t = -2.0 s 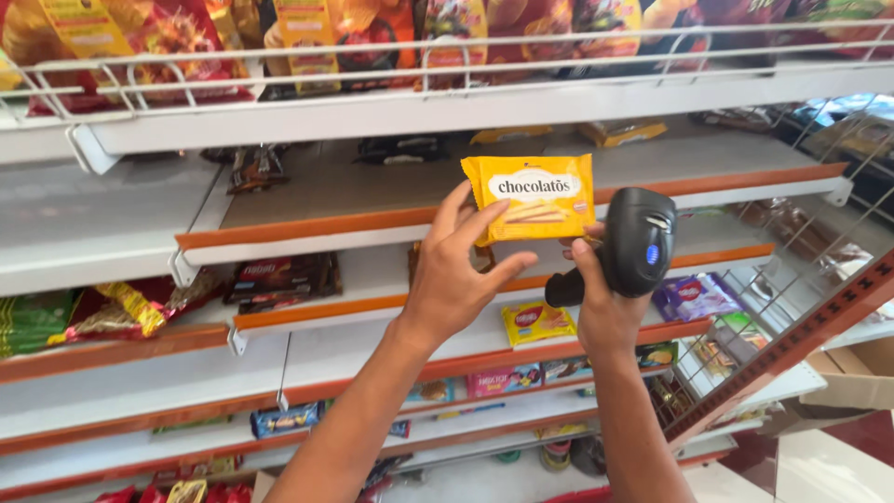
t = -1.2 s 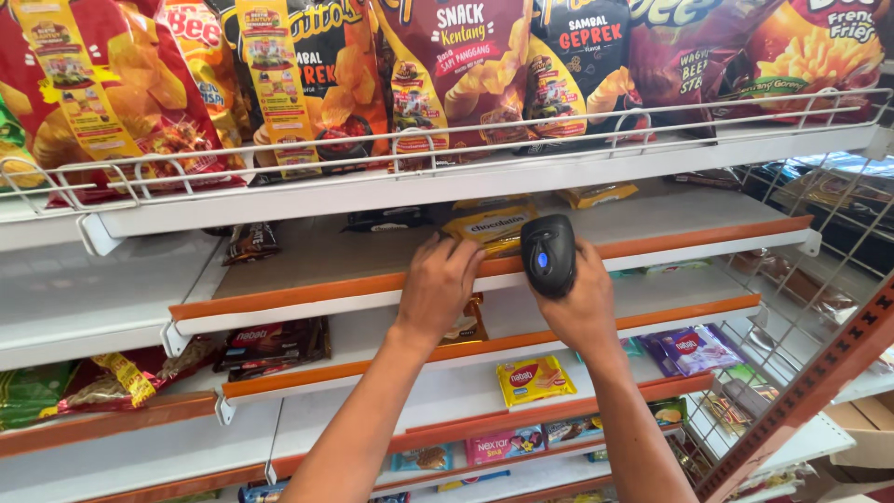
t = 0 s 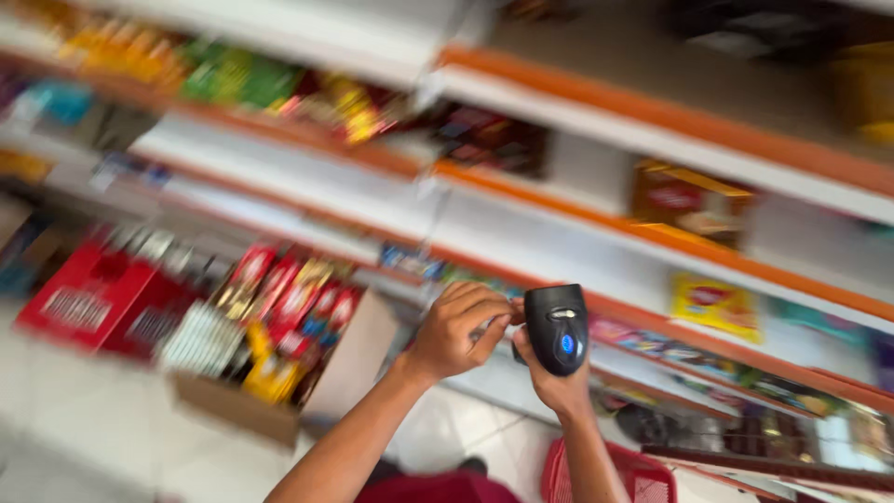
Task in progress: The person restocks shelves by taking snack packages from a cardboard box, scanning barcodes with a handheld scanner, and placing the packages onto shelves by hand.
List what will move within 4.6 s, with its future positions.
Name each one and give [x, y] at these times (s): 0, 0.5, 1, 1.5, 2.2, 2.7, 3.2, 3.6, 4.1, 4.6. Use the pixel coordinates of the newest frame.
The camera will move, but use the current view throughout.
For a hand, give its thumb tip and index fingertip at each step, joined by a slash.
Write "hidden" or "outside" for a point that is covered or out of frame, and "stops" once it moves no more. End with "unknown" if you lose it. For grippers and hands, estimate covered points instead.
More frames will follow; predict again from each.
black handheld barcode scanner: [556, 328] [369, 355] [313, 353] [318, 339] [364, 308] [427, 374] [514, 400] [555, 373] [669, 344] outside
yellow Chocolatos wafer pack: [260, 349] [260, 349] [255, 302] [243, 304] [287, 289] [383, 296] [448, 361] [474, 385] [581, 375] outside
left hand: [504, 318]/[506, 311] [303, 364]/[303, 366] [292, 331]/[290, 308] [250, 315]/[244, 309] [313, 318]/[322, 308] [394, 326]/[398, 309] [452, 379]/[445, 353] [468, 407]/[474, 383] [521, 356]/[533, 329] [872, 273]/outside
right hand: [517, 331]/[528, 302] [356, 375]/[365, 369] [294, 370]/[309, 373] [295, 357]/[306, 358] [332, 318]/[342, 325] [400, 385]/[410, 391] [478, 407]/[476, 400] [503, 388]/[540, 350] [610, 358]/[624, 324] outside

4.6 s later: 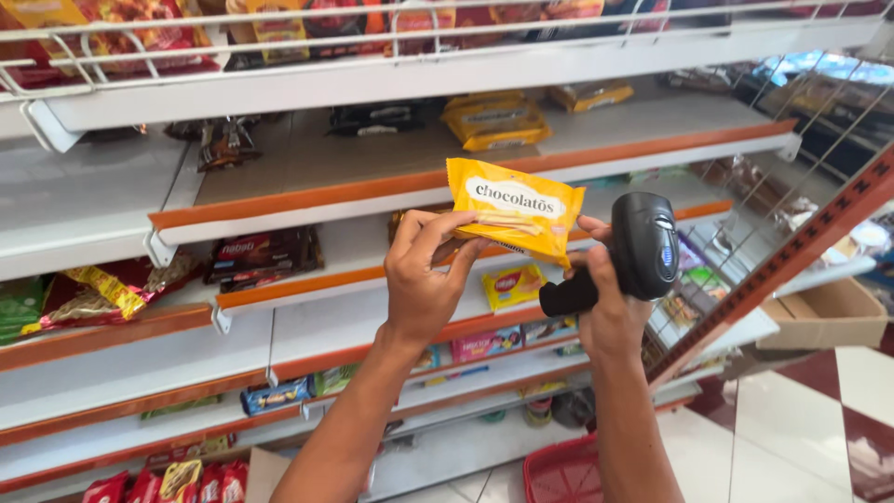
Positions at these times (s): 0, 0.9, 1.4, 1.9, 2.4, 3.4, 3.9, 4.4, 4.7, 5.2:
black handheld barcode scanner: [643, 247] [610, 165] [622, 161] [592, 155] [590, 173] [301, 497] outside outside outside outside
yellow Chocolatos wafer pack: [513, 210] [531, 171] [539, 169] [525, 161] [530, 148] hidden hidden hidden hidden hidden
left hand: [484, 243]/[476, 215] [508, 174]/[492, 159] [516, 172]/[502, 156] [503, 180]/[502, 165] [509, 183]/[500, 159] outside outside outside outside outside
right hand: [601, 250]/[608, 231] [576, 173]/[586, 170] [583, 170]/[596, 162] [569, 166]/[588, 151] [566, 183]/[589, 153] outside outside outside outside outside

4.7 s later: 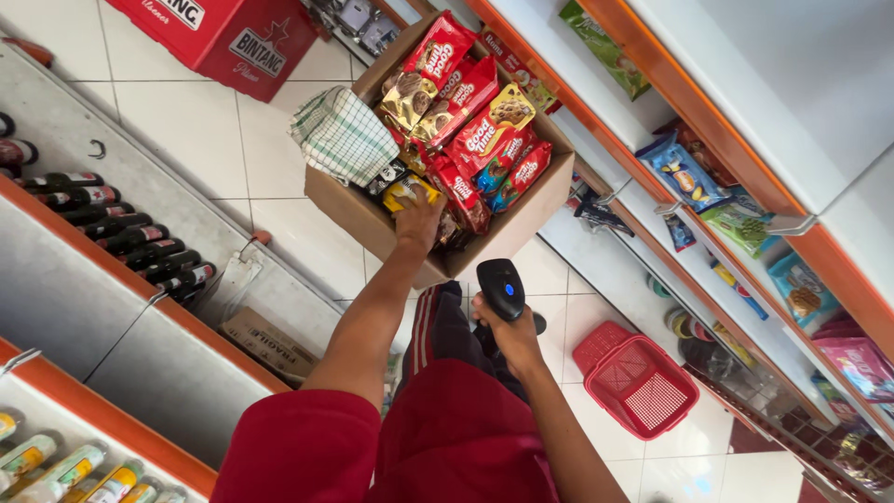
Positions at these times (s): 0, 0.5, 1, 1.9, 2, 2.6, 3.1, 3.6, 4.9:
black handheld barcode scanner: [500, 289] [502, 283] [515, 282] [592, 289] [618, 297] [687, 369] [710, 395] [646, 422] outside
yellow Chocolatos wafer pack: [407, 193] [389, 211] [443, 222] [501, 270] [517, 276] [592, 298] [622, 320] [634, 317] outside
left hand: [429, 217]/[438, 197] [397, 221]/[370, 202] [446, 231]/[411, 211] [482, 296]/[461, 232] [503, 305]/[494, 250] [577, 330]/[570, 300] [621, 357]/[612, 320] [629, 359]/[631, 327] outside
right hand: [474, 302]/[475, 303] [477, 295]/[476, 294] [488, 291]/[488, 289] [543, 295]/[559, 279] [564, 301]/[584, 282] [637, 358]/[664, 341] [656, 386]/[685, 365] [608, 432]/[604, 423] outside

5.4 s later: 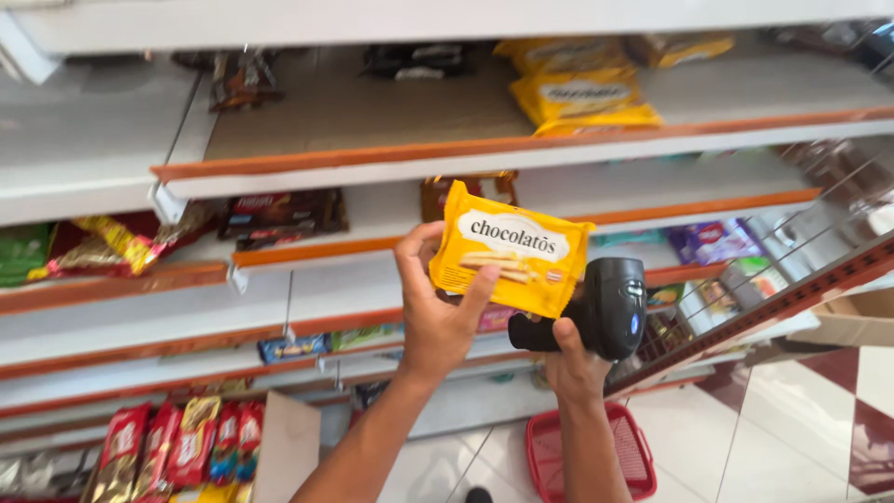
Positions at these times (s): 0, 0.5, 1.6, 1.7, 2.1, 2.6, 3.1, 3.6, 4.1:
black handheld barcode scanner: [610, 309] [732, 178] [654, 173] [646, 208] [458, 335] [315, 445] [265, 464] [253, 417] [291, 366]
yellow Chocolatos wafer pack: [510, 251] [632, 131] [611, 108] stops
yellow Chocolatos wafer pack: [207, 495] [207, 495] [207, 495] [207, 495] [207, 495] [207, 495] [223, 460] [203, 451] [224, 398]
left hand: [493, 265]/[443, 223] [594, 196]/[587, 143] [549, 191]/[549, 138] [545, 208]/[554, 180] [403, 350]/[403, 347] [256, 481]/[249, 483] [229, 461]/[202, 461] [184, 470]/[191, 458] [234, 415]/[233, 405]
right hand: [564, 321]/[578, 278] [668, 184]/[689, 162] [609, 178]/[663, 147] [600, 203]/[629, 187] [427, 357]/[425, 340] [307, 475]/[311, 468] [251, 497]/[260, 488] [233, 453]/[239, 442] [264, 399]/[272, 374]

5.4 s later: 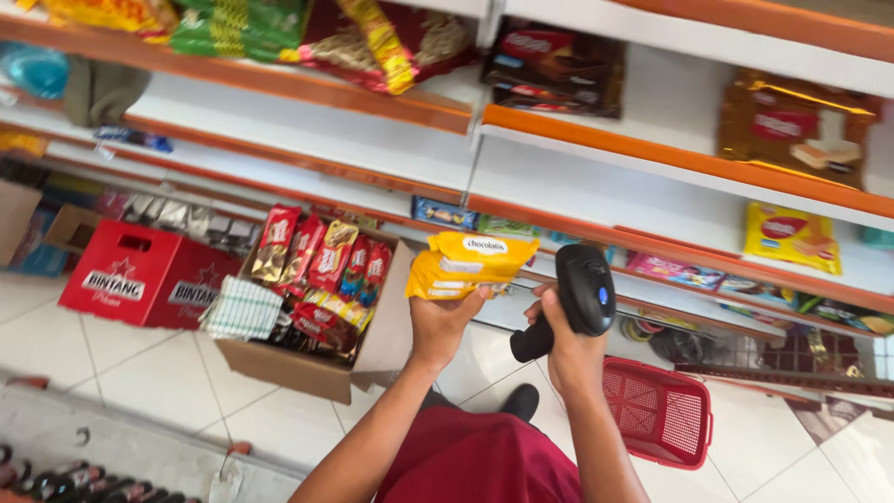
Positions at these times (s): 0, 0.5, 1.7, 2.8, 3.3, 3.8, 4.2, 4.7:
black handheld barcode scanner: [584, 289] [676, 299] outside outside outside outside [649, 251] [464, 314]
yellow Chocolatos wafer pack: [471, 265] [590, 305] outside outside outside outside hidden hidden
left hand: [485, 289]/[474, 264] [587, 318]/[600, 303] outside outside outside outside [591, 265]/[589, 266] [401, 316]/[399, 311]
right hand: [545, 299]/[548, 285] [627, 317]/[648, 289] outside outside outside outside [614, 265]/[607, 249] [453, 335]/[460, 332]

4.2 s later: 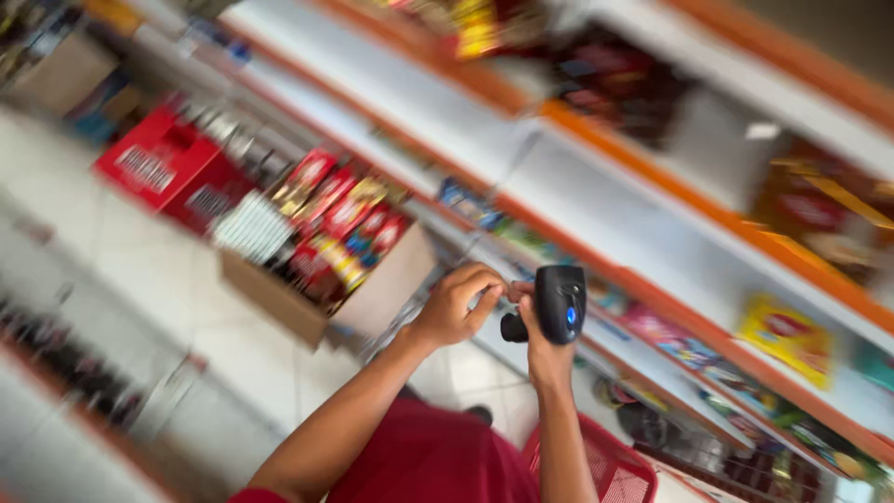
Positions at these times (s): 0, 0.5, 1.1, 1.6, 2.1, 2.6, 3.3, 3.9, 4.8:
black handheld barcode scanner: [559, 303] [394, 301] [377, 290] [412, 272] [412, 251] [416, 255] [389, 255] [393, 271] [538, 311]
red Good Time cookie pack: [316, 272] [316, 272] [339, 251] [347, 231] [360, 246] [373, 246] [375, 224] [395, 233] [476, 284]
left hand: [498, 290]/[498, 291] [343, 282]/[344, 277] [352, 271]/[360, 271] [345, 256]/[347, 253] [352, 246]/[354, 225] [373, 249]/[383, 234] [368, 239]/[368, 224] [383, 244]/[386, 245] [435, 285]/[451, 248]
right hand: [524, 302]/[526, 287] [374, 314]/[384, 316] [356, 297]/[365, 304] [395, 266]/[399, 269] [381, 265]/[399, 244] [380, 267]/[399, 259] [360, 263]/[381, 270] [357, 281]/[365, 287] [490, 306]/[528, 285]

